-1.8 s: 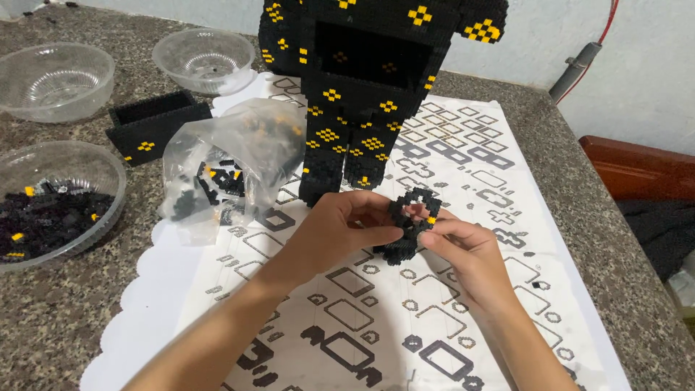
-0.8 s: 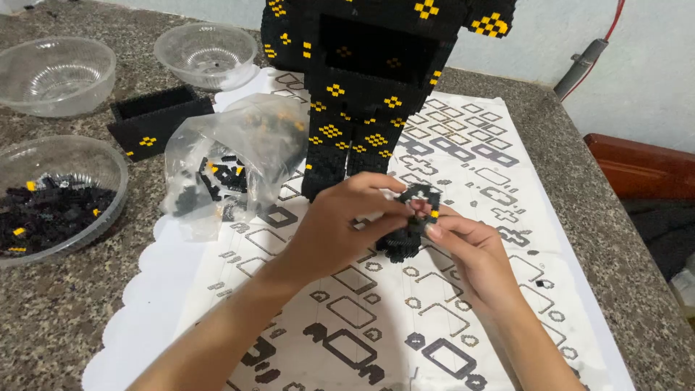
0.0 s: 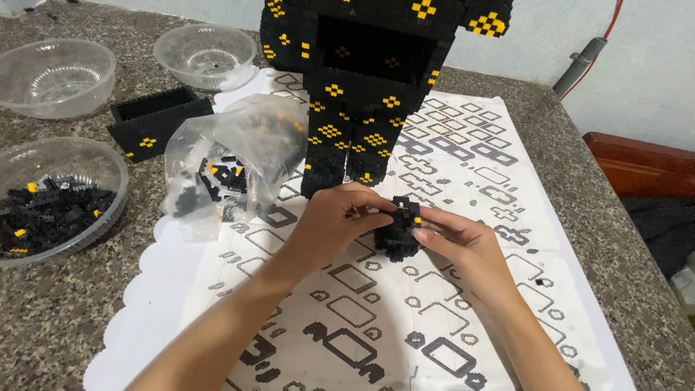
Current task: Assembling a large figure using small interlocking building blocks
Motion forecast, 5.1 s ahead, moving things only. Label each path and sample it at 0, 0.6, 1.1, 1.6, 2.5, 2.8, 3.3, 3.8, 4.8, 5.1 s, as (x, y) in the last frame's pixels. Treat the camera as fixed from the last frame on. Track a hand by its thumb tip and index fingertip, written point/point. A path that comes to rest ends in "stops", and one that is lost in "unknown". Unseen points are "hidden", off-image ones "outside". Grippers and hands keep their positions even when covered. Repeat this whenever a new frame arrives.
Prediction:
black block sub-assembly with a yellow brick: (397, 238) (398, 234) (398, 231) (398, 229) (405, 230) (406, 229) (400, 234) (401, 234) (430, 226) (430, 231)
left hand: (390, 217)/(396, 205) (390, 216)/(396, 209) (386, 219)/(394, 213) (387, 218)/(390, 210) (397, 240)/(403, 235) (398, 242)/(399, 242) (388, 233)/(390, 231) (405, 247)/(404, 214) (423, 245)/(435, 234) (421, 246)/(428, 236)
right hand: (414, 240)/(418, 216) (413, 242)/(418, 203) (407, 254)/(408, 208) (410, 254)/(406, 219) (406, 259)/(403, 222) (402, 256)/(399, 221) (399, 276)/(416, 198) (409, 249)/(406, 214) (423, 253)/(443, 198) (424, 254)/(446, 201)

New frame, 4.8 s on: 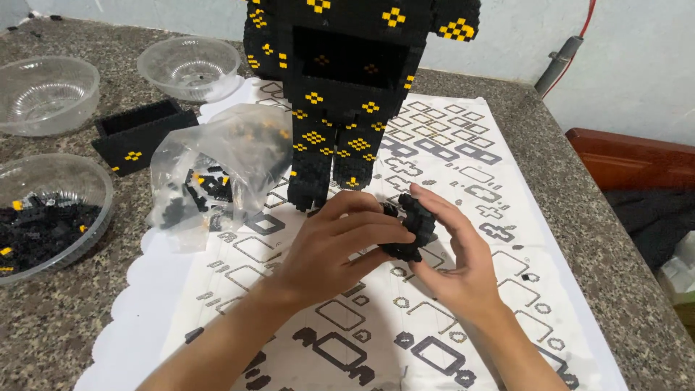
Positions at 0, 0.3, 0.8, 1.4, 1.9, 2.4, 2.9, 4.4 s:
black block sub-assembly with a yellow brick: (408, 228) (408, 232) (414, 230) (418, 235) (422, 234) (421, 244) (423, 234) (419, 243)
left hand: (403, 247)/(412, 235) (400, 248)/(405, 238) (397, 245)/(405, 237) (394, 245)/(404, 238) (412, 258)/(421, 236) (410, 267)/(422, 246) (413, 267)/(417, 209) (412, 271)/(413, 229)
right hand: (406, 254)/(420, 199) (405, 256)/(423, 202) (418, 245)/(432, 199) (421, 244)/(438, 203) (419, 264)/(418, 200) (415, 270)/(417, 210) (418, 263)/(412, 198) (401, 272)/(399, 213)

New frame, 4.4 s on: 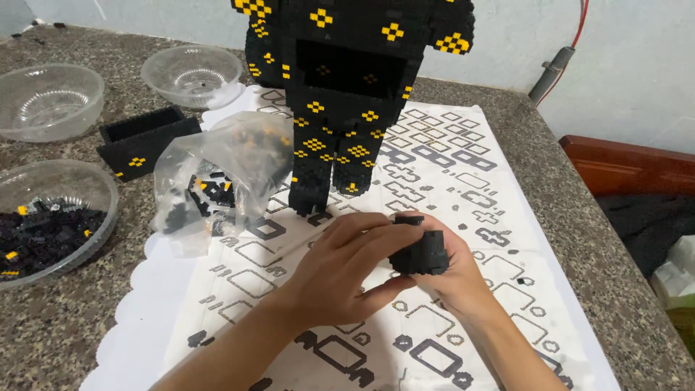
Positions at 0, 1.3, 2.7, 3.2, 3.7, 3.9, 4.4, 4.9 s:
black block sub-assembly with a yellow brick: (419, 248) (409, 228) (398, 233) (395, 245) (396, 240) (392, 231) (396, 231) (411, 220)
black block sub-assembly with a yellow brick: (308, 193) (308, 193) (308, 193) (308, 193) (308, 193) (308, 193) (311, 188) (355, 210)
left hand: (412, 274)/(413, 234) (392, 229)/(392, 204) (386, 245)/(397, 210) (391, 256)/(397, 223) (393, 248)/(400, 218) (373, 245)/(396, 216) (323, 208)/(312, 154) (359, 223)/(353, 192)
right hand: (401, 276)/(399, 219) (439, 215)/(404, 245) (422, 228)/(423, 197) (407, 253)/(401, 231) (410, 250)/(406, 225) (398, 246)/(405, 204) (390, 259)/(410, 197) (407, 244)/(429, 188)

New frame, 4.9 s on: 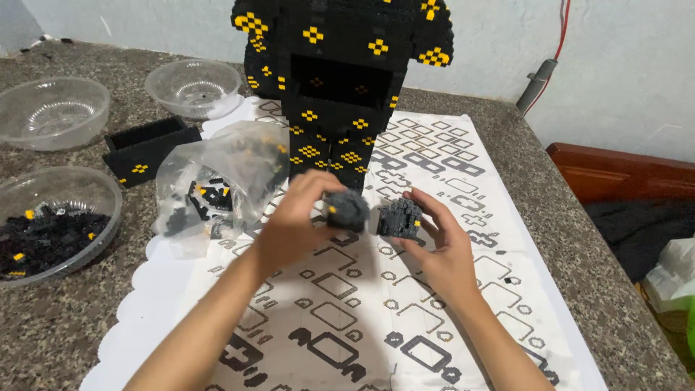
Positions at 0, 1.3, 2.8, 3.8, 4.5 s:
black block sub-assembly with a yellow brick: (399, 220) (397, 221) (390, 224) (360, 229) (344, 244)
black block sub-assembly with a yellow brick: (345, 211) (343, 213) (309, 196) stops
left hand: (350, 224)/(344, 194) (347, 226)/(354, 196) (310, 214)/(303, 186) (356, 210)/(360, 201) (339, 226)/(346, 215)
right hand: (395, 244)/(415, 190) (394, 246)/(419, 189) (392, 248)/(409, 192) (383, 256)/(382, 223) (399, 242)/(394, 215)

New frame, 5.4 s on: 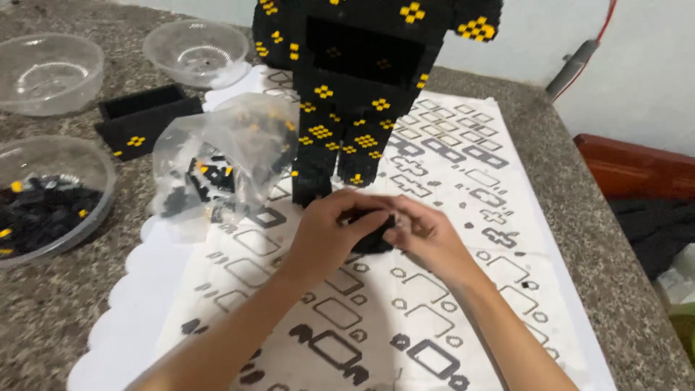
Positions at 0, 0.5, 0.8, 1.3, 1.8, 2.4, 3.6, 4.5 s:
black block sub-assembly with a yellow brick: (372, 231) (393, 229) (414, 217) (420, 216) stops
left hand: (382, 212)/(385, 203) (374, 210)/(375, 188) (235, 120)/(225, 145) (206, 189)/(237, 176) (214, 190)/(224, 182) (172, 151)/(198, 149) (208, 166)/(214, 158) (216, 170)/(218, 167)
right hand: (378, 234)/(376, 192) (404, 224)/(392, 206) (431, 204)/(425, 218) (436, 201)/(425, 206) (436, 202)/(426, 210) (436, 201)/(423, 209) (431, 203)/(423, 204) (440, 200)/(426, 207)

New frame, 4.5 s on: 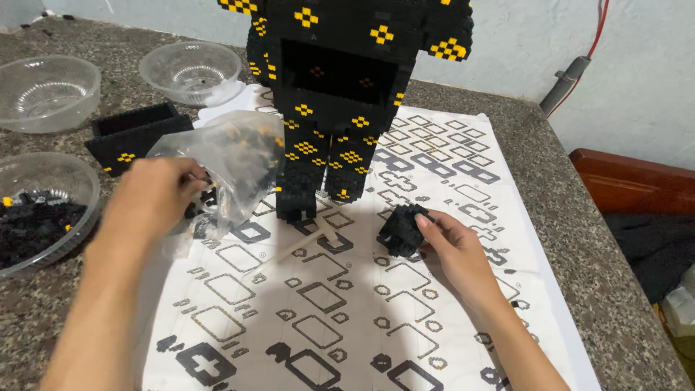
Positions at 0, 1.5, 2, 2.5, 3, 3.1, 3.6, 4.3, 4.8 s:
small narrow black brick: hidden hidden (345, 267) (344, 279) (352, 281) (351, 281) (355, 278) stops
left hand: (200, 188)/(203, 185) (366, 282)/(365, 288) (362, 280)/(351, 276) (336, 271)/(342, 272) (356, 288)/(360, 282) (351, 286)/(357, 282) (353, 278)/(359, 280) (355, 281)/(358, 283) (352, 278)/(356, 288)
right hand: (420, 217)/(407, 224) (378, 294)/(373, 295) (379, 294)/(375, 287) (376, 293)/(370, 279) (369, 290)/(369, 279) (371, 290)/(370, 277) (374, 287)/(372, 269) stops

